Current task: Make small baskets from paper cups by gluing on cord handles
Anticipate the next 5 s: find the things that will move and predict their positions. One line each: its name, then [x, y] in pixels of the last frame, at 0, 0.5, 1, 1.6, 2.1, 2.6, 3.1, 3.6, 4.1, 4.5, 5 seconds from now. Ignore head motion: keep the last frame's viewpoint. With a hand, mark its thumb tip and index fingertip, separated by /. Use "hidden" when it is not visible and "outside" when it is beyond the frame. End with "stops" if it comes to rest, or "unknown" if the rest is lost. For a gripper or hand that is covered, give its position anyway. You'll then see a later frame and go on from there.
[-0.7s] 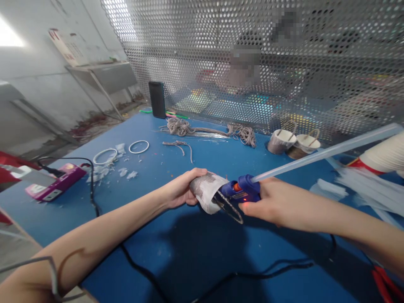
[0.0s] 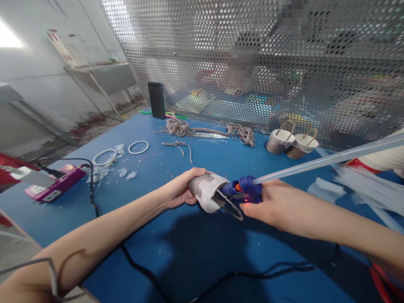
blue hot glue gun: [244, 190] [249, 189] [248, 192] [244, 193] [246, 193] [247, 195] [252, 193] [250, 196] [246, 195] [251, 194] [246, 194]
right hand: [246, 208]/[254, 214] [249, 207]/[257, 212] [251, 210]/[259, 213] [244, 207]/[252, 213] [249, 211]/[255, 217] [247, 209]/[252, 217] [258, 213]/[260, 220] [268, 212]/[259, 225] [260, 211]/[252, 222] [256, 214]/[257, 223] [252, 212]/[255, 216]

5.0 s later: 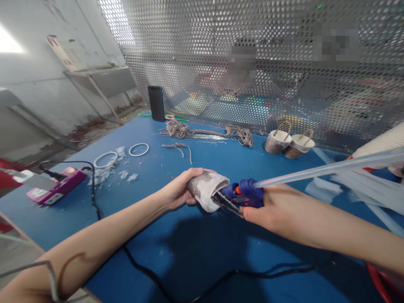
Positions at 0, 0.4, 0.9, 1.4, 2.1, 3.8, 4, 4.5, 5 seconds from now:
cord-wrapped cup basket: [208, 190] [208, 190] [206, 187] [210, 185] [204, 183] [258, 150] stops
blue hot glue gun: [246, 194] [250, 195] [264, 192] [278, 184] [287, 189] [305, 218] [287, 205] [267, 194] [268, 195]
left hand: [204, 170]/[217, 175] [203, 169]/[216, 175] [200, 168]/[214, 172] [201, 169]/[214, 173] [203, 203]/[216, 174] [256, 166]/[255, 144] [248, 160]/[251, 144] [243, 153]/[246, 144] [246, 150]/[249, 144]
right hand: [251, 210]/[255, 215] [256, 211]/[266, 217] [259, 211]/[268, 224] [260, 195]/[261, 212] [274, 194]/[266, 193] [301, 224]/[286, 216] [287, 210]/[276, 204] [266, 201]/[261, 192] [291, 177]/[291, 166]

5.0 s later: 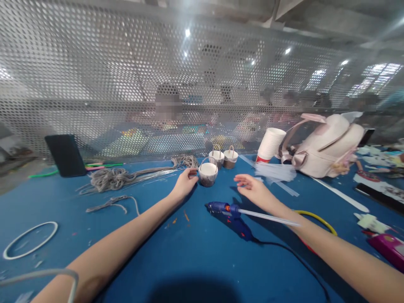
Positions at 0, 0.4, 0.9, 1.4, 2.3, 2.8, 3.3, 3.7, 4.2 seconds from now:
cord-wrapped cup basket: [208, 174] [211, 173] [215, 174] [227, 168] [245, 155] [243, 155] stops
left hand: [198, 179]/[199, 172] [202, 180]/[204, 172] [204, 186]/[207, 175] stops
right hand: [237, 189]/[233, 180] [207, 181]/[212, 164] [211, 181]/[217, 166] [221, 172]/[228, 163] [241, 150]/[243, 147] [241, 152]/[244, 149] [238, 159]/[239, 156] [217, 163]/[217, 160] unknown

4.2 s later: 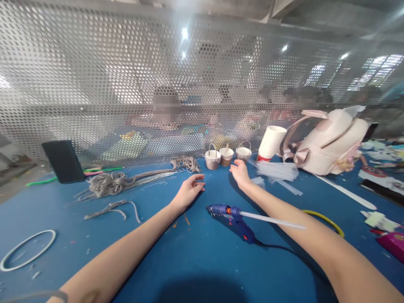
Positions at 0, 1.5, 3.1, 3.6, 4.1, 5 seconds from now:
left hand: [203, 185]/[204, 178] [80, 169]/[38, 159] [68, 172]/[63, 170] [65, 171]/[60, 171] unknown

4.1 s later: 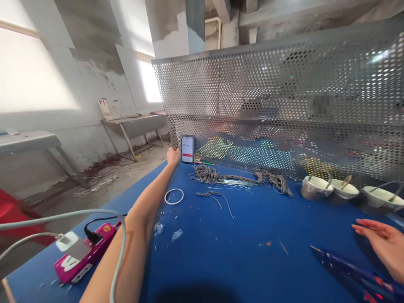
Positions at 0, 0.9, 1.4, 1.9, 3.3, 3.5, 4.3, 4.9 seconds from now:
blue hot glue gun: [360, 276] [360, 276] [360, 276] [360, 276] [360, 276] [360, 276] [371, 254] [377, 270]

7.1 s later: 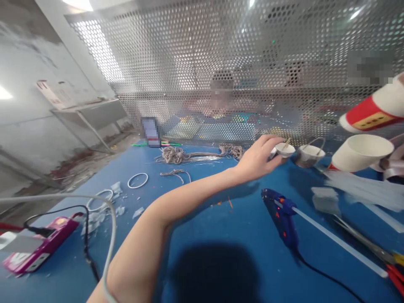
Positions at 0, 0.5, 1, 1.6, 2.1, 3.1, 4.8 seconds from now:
short stack of paper cups: hidden [273, 140] [256, 167] hidden [177, 282] [226, 169] [245, 170]
single red and white paper cup: hidden [288, 132] [270, 152] hidden outside [212, 239] [212, 239]
left hand: [282, 156]/[287, 142] [292, 159]/[278, 111] [266, 173]/[267, 136] unknown

